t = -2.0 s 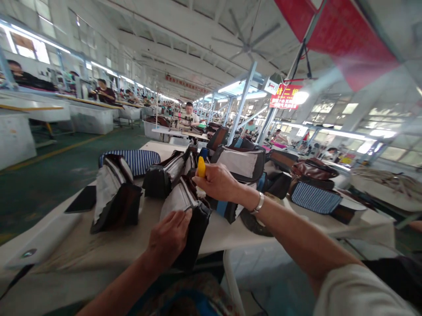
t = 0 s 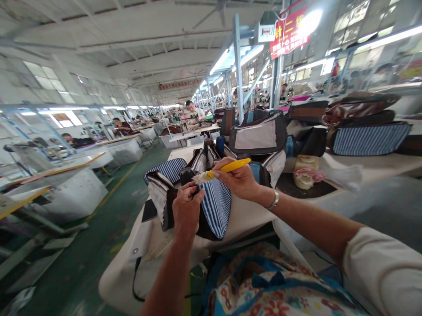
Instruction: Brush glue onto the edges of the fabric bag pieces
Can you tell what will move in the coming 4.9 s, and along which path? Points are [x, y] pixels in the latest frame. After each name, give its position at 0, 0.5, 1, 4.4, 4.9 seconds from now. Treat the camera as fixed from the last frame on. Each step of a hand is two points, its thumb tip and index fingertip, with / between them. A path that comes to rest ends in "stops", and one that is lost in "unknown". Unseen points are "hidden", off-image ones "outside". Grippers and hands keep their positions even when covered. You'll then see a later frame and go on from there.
black bag piece with striped and grey panels: [208, 204] [207, 205] [207, 206] [201, 211] [235, 205]
right hand: [215, 174]/[216, 172] [212, 174]/[210, 174] [209, 176]/[207, 178] unknown

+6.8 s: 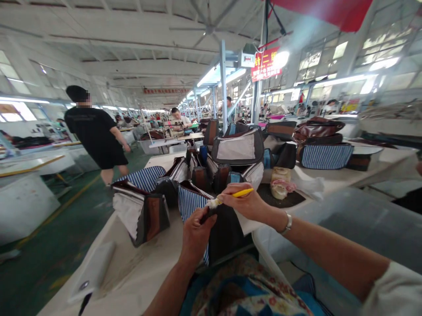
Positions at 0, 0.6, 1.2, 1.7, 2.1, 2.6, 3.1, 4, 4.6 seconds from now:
yellow-handled glue brush: [231, 196] [247, 179] [216, 188] [219, 193] [218, 196] [223, 214] [214, 211] [190, 202] [184, 174]
black bag piece with striped and grey panels: [208, 221] [208, 222] [203, 222] [203, 223] [203, 224] [193, 238] [169, 253] [187, 259] [190, 264]
left hand: [216, 217]/[216, 217] [212, 218]/[214, 215] [215, 221]/[217, 221] [215, 223]/[218, 220] [214, 226]/[216, 225] [175, 252]/[173, 257] [144, 261]/[145, 249] [161, 221]/[162, 208] [164, 226]/[161, 212]
right hand: [223, 192]/[226, 201] [233, 178]/[239, 186] [207, 191]/[221, 198] [209, 198]/[226, 203] [208, 203]/[226, 207] [218, 196]/[223, 210] unknown

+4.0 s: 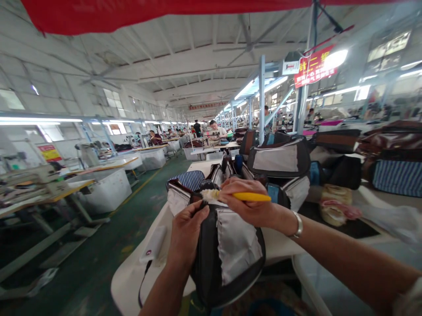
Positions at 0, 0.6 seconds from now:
yellow-handled glue brush: [234, 197] [231, 174]
right hand: [222, 198]/[221, 200] [218, 178]/[224, 187]

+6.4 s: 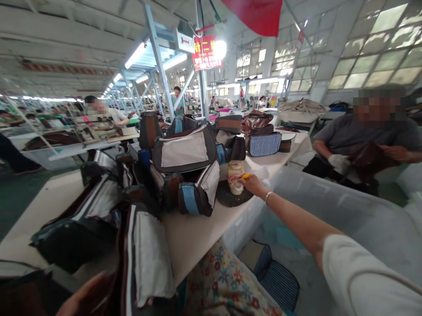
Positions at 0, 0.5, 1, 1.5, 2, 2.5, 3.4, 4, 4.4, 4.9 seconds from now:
yellow-handled glue brush: hidden [242, 183] [251, 188] [219, 186] [181, 224] [182, 244] [180, 215] [158, 238] [209, 194] [173, 224]
black and brown bag piece with striped and grey panels: hidden hidden [141, 267] [144, 277] [143, 282] [149, 280] [135, 282] [132, 288] hidden hidden

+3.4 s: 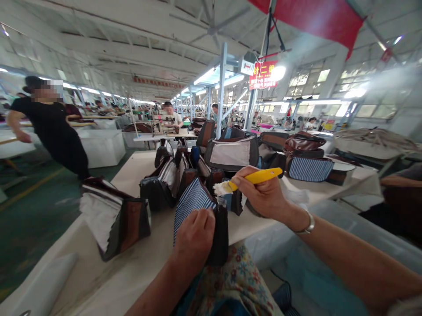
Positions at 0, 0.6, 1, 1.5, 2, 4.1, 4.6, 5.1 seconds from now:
yellow-handled glue brush: [247, 181] [232, 189] [265, 176] [235, 189] [209, 200] [266, 201] [241, 215] [238, 213]
black and brown bag piece with striped and grey panels: [200, 219] [197, 223] hidden hidden hidden [203, 233] [187, 239] [190, 234]
right hand: [231, 182]/[233, 190] [221, 193]/[227, 201] [260, 158]/[259, 172] unknown

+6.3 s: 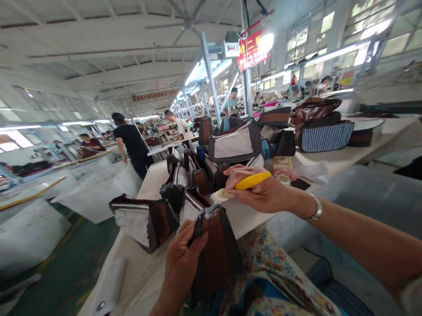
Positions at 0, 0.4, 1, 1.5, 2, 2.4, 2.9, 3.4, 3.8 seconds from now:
yellow-handled glue brush: [241, 185] [235, 189] [208, 188] [207, 176] [215, 179] [221, 201] [209, 203] [221, 181] [223, 218]
black and brown bag piece with striped and grey panels: [210, 241] [206, 245] [206, 244] [206, 248] [206, 242] [201, 243] [203, 245] [199, 240] [201, 253]
left hand: [208, 233]/[210, 221] [199, 232]/[200, 215] [206, 234]/[211, 228] [207, 237]/[211, 234] [206, 240]/[211, 230] [210, 242]/[215, 240] [215, 246]/[219, 243] [198, 241]/[201, 236] [178, 228]/[175, 224]
right hand: [225, 200]/[229, 203] [222, 199]/[224, 201] [200, 200]/[210, 204] [194, 187]/[205, 194] [203, 178]/[212, 189] [208, 214]/[222, 219] [203, 209]/[218, 212] [211, 185]/[220, 192] [221, 200]/[222, 212]

